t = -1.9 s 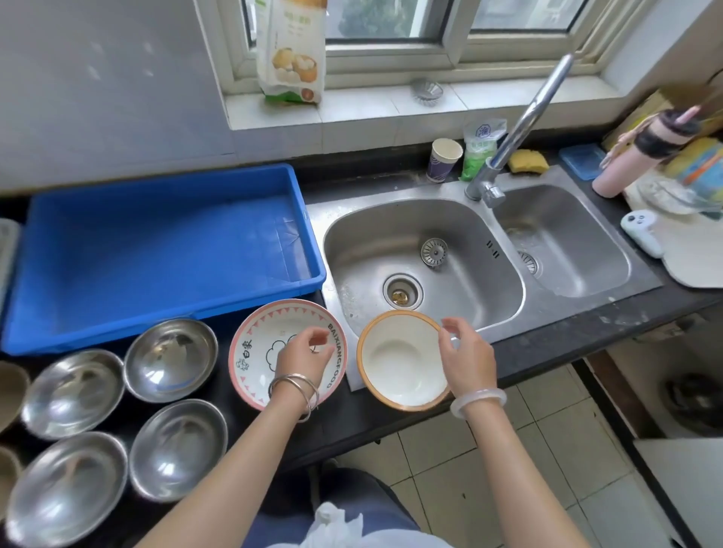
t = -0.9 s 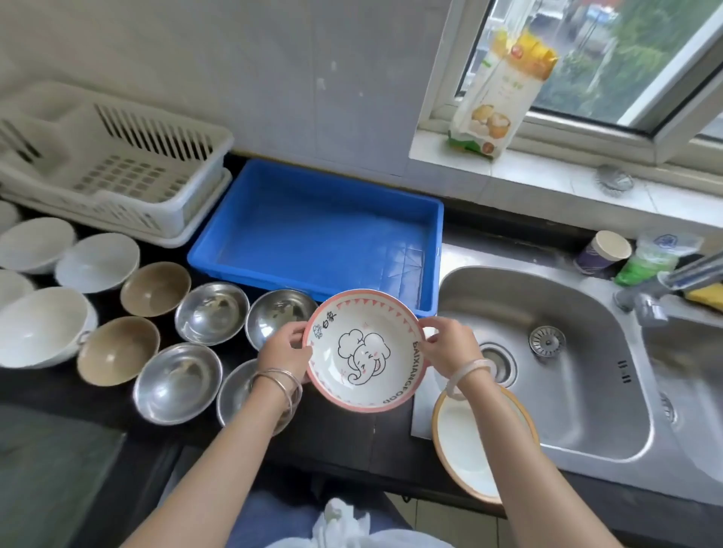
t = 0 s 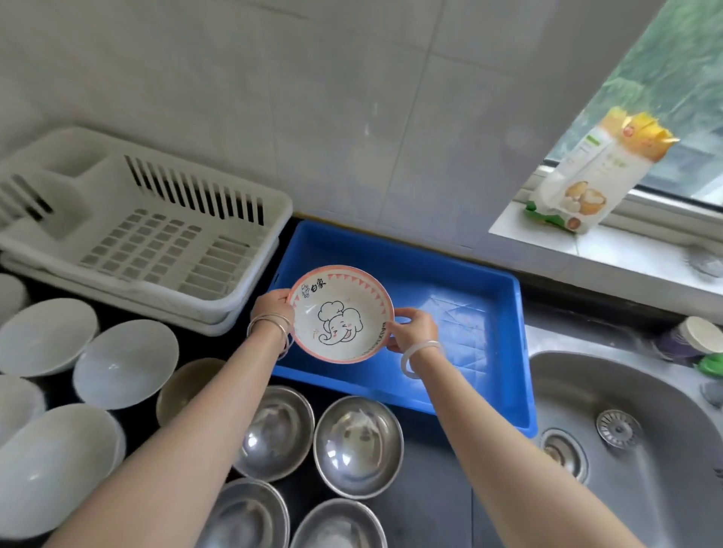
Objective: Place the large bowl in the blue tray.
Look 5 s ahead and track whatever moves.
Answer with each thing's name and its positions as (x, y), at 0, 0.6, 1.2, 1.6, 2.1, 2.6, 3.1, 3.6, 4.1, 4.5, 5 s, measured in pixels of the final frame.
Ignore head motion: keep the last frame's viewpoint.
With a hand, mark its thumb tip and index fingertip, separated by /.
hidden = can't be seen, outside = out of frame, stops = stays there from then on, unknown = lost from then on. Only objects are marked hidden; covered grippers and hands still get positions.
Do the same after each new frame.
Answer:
pink-rimmed elephant bowl: (341, 314) (334, 308) (336, 279) (336, 277) (336, 298) stops
orange-rimmed large bowl: outside outside outside outside outside outside (562, 483) (384, 296) (342, 267) stops
left hand: (295, 301)/(302, 303) (292, 330)/(299, 318) (305, 300)/(307, 296) (312, 310)/(316, 304) (480, 436)/(486, 428) outside/(574, 534) (515, 448)/(512, 439) (336, 299)/(344, 289) (302, 268)/(305, 251) (298, 274)/(304, 264) (307, 311)/(303, 302)
right hand: (390, 327)/(388, 314) (372, 327)/(369, 318) (370, 300)/(371, 295) (377, 297)/(370, 300) (559, 447)/(545, 435) outside (616, 482)/(603, 476) (432, 297)/(425, 300) (386, 268)/(378, 273) (377, 268)/(372, 276) (393, 281)/(385, 282)

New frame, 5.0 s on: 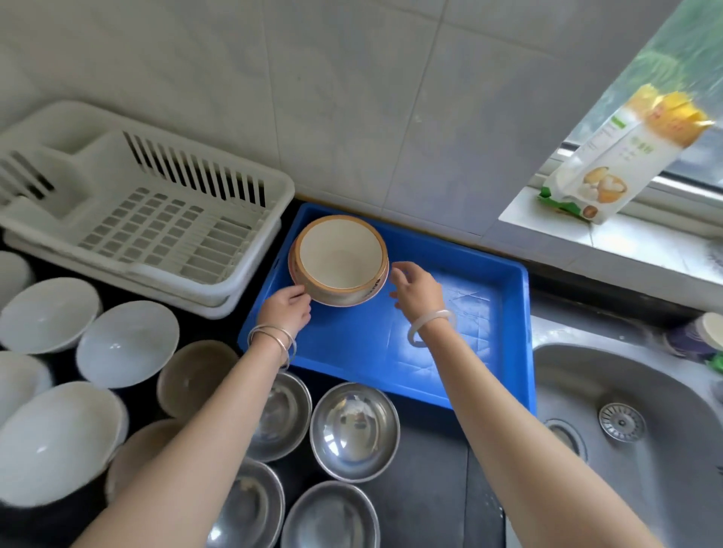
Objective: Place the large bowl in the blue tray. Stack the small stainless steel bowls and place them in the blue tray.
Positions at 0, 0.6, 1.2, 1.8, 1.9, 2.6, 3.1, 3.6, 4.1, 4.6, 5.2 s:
small stainless steel bowl: (355, 432) (354, 430) (407, 444) (398, 465) (396, 462) (397, 444) (442, 342) (436, 297) (426, 274) (424, 282) (424, 282)
small stainless steel bowl: (331, 519) (330, 532) (361, 504) (394, 468) (392, 466) (395, 450) (441, 345) (438, 300) (429, 274) stops
left hand: (307, 297)/(303, 288) (313, 490)/(313, 463) (331, 470)/(343, 455) (365, 443)/(364, 434) (360, 441)/(355, 429) (362, 415)/(358, 413) (413, 347)/(402, 323) (406, 306)/(401, 299) (403, 289)/(404, 289) (399, 299)/(390, 295) (257, 458)/(251, 433)
right hand: (395, 269)/(387, 270) (386, 441)/(384, 428) (426, 468)/(420, 449) (435, 451)/(423, 447) (432, 453)/(421, 447) (433, 442)/(419, 453) (476, 337)/(463, 341) (463, 302)/(452, 303) (451, 279)/(442, 278) (458, 287)/(446, 291) (339, 412)/(332, 401)

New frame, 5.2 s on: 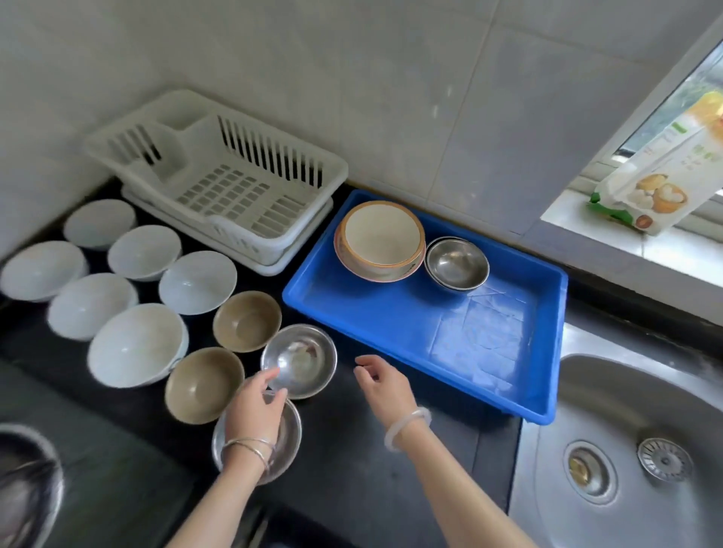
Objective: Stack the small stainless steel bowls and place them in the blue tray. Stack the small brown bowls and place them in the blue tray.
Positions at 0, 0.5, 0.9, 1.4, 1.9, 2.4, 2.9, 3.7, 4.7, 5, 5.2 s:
small stainless steel bowl: (299, 360) (308, 366) (342, 369) (336, 390) (336, 387) (421, 295) (467, 254) (460, 260) stops
small stainless steel bowl: (260, 438) (271, 441) (311, 407) (336, 386) (337, 384) (421, 295) (466, 254) (460, 259) stops
small brown bowl: (247, 321) (247, 321) (247, 321) (247, 321) (247, 321) (247, 321) (247, 321) (247, 321) (247, 321) (248, 325) (264, 337)
small brown bowl: (204, 385) (204, 385) (204, 385) (204, 385) (204, 385) (204, 385) (204, 385) (204, 385) (204, 385) (215, 387) (226, 389)
left hand: (282, 391)/(280, 371) (258, 400)/(271, 393) (278, 382)/(289, 373) (302, 378)/(308, 369) (306, 377)/(310, 373) (390, 286)/(392, 279) (442, 254)/(440, 243) (443, 273)/(432, 252) (210, 398)/(197, 370) (188, 414)/(164, 383) (183, 413)/(177, 382)
right hand: (358, 368)/(353, 359) (341, 375)/(340, 369) (363, 386)/(362, 377) (377, 390)/(363, 390) (370, 378)/(366, 372) (455, 300)/(444, 297) (497, 258)/(485, 259) (491, 264)/(490, 259) (279, 332)/(291, 318) (276, 332)/(281, 316) (290, 340)/(294, 323)

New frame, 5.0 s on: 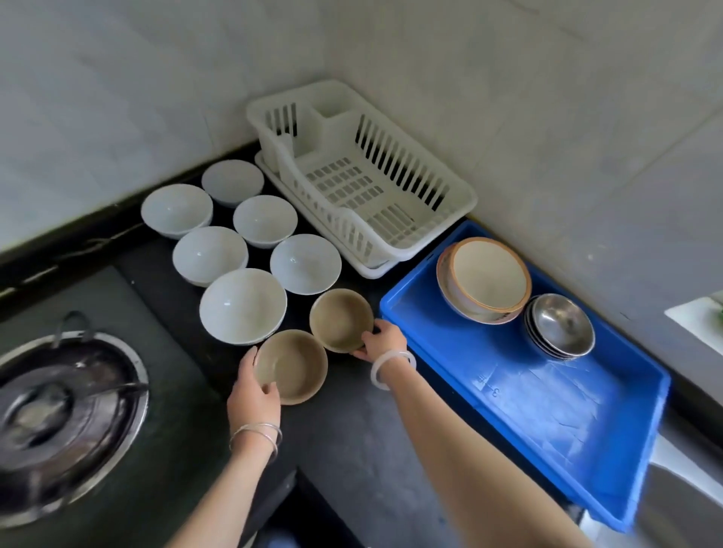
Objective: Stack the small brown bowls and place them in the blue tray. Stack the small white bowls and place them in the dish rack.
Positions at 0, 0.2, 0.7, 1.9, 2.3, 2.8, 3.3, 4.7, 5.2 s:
small brown bowl: (341, 320) (354, 336) (382, 395) (589, 401) (625, 403) (622, 380) (629, 375) (586, 366) (586, 366)
small brown bowl: (290, 366) (300, 371) (357, 389) (573, 395) (611, 398) (612, 378) (622, 372) (589, 363) (589, 363)
left hand: (272, 386)/(258, 349) (271, 384)/(270, 352) (325, 381)/(335, 354) (540, 382)/(546, 378) (575, 390)/(572, 379) (575, 377)/(578, 376) (583, 372)/(583, 375) (257, 334)/(200, 298) (223, 332)/(214, 308)
right hand: (364, 334)/(369, 320) (376, 347)/(380, 332) (400, 397)/(392, 389) (591, 428)/(584, 412) (606, 432)/(602, 420) (603, 407)/(610, 403) (613, 399)/(610, 392) (323, 290)/(326, 276) (330, 280)/(325, 270)

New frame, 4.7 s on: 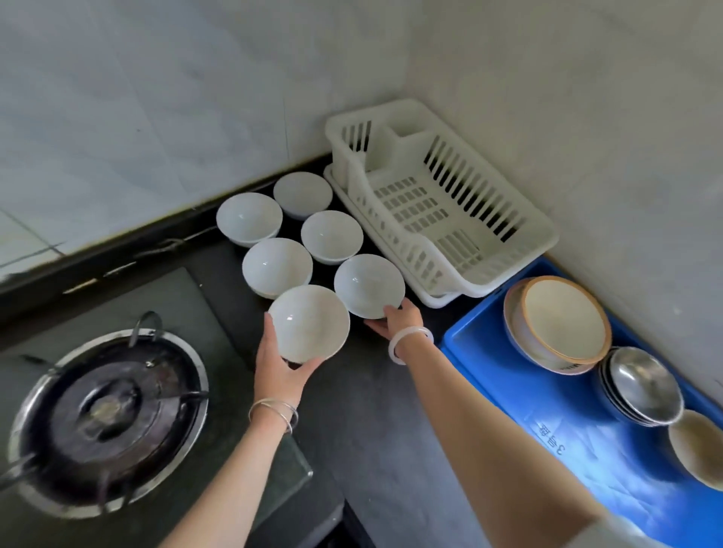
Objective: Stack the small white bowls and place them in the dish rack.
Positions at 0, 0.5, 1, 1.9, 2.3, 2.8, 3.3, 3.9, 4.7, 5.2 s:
white bowl with black markings: (308, 324) (308, 325) (310, 334) (346, 276) (431, 170) (424, 189) (419, 185) stops
small white bowl: (369, 286) (375, 283) (311, 319) (346, 266) (433, 158) (426, 178) (421, 173) stops
small white bowl: (332, 236) (332, 236) (332, 236) (332, 236) (332, 236) (332, 236) (332, 236) (332, 236) (333, 237) (305, 226)
left hand: (318, 354)/(267, 311) (284, 348)/(276, 321) (275, 320)/(274, 312) (319, 274)/(310, 259) (408, 161)/(403, 156) (405, 180)/(403, 172) (407, 177)/(401, 172) (397, 178)/(387, 161) (270, 291)/(247, 272) (259, 287)/(240, 266)
right hand: (383, 313)/(385, 298) (397, 307)/(392, 296) (346, 313)/(343, 315) (376, 274)/(373, 266) (458, 173)/(454, 176) (446, 188)/(441, 195) (446, 174)/(439, 187) (448, 166)/(438, 171) (345, 255)/(347, 254) (333, 241)/(326, 238)

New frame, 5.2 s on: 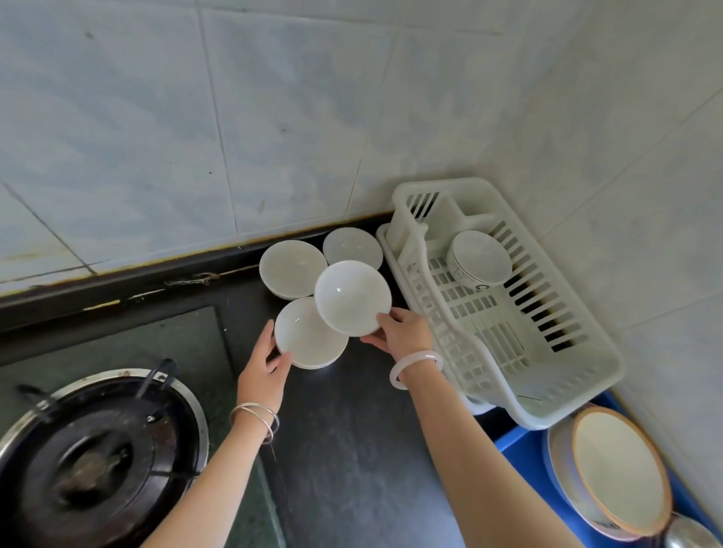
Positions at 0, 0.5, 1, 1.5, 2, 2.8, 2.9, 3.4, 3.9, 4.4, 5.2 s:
small white bowl: (307, 336) (311, 340) (312, 338) (377, 308) (525, 313) (528, 342) stops
small white bowl: (352, 297) (313, 327) (313, 329) (379, 298) (532, 302) (535, 332) stops
small white bowl: (293, 269) (293, 269) (293, 269) (293, 269) (293, 269) (293, 269) (293, 269) (293, 269) (293, 269) (295, 270) (297, 288)
small white bowl: (352, 246) (352, 246) (352, 246) (352, 246) (352, 246) (352, 246) (352, 246) (352, 246) (352, 246) (356, 255) (299, 263)
left hand: (289, 352)/(273, 322) (287, 334)/(281, 327) (284, 345)/(286, 329) (346, 306)/(351, 291) (504, 302)/(505, 295) (508, 331)/(504, 326) (511, 332)/(506, 322) (510, 315)/(504, 299) (298, 297)/(288, 272) (277, 285)/(257, 261) (266, 270)/(264, 265)
right hand: (379, 320)/(372, 315) (344, 327)/(343, 332) (338, 335)/(343, 325) (411, 314)/(408, 298) (557, 289)/(545, 304) (556, 320)/(557, 344) (560, 325)/(559, 340) (562, 328)/(563, 318) (387, 282)/(386, 274) (371, 273)/(371, 268) (329, 268)/(329, 274)

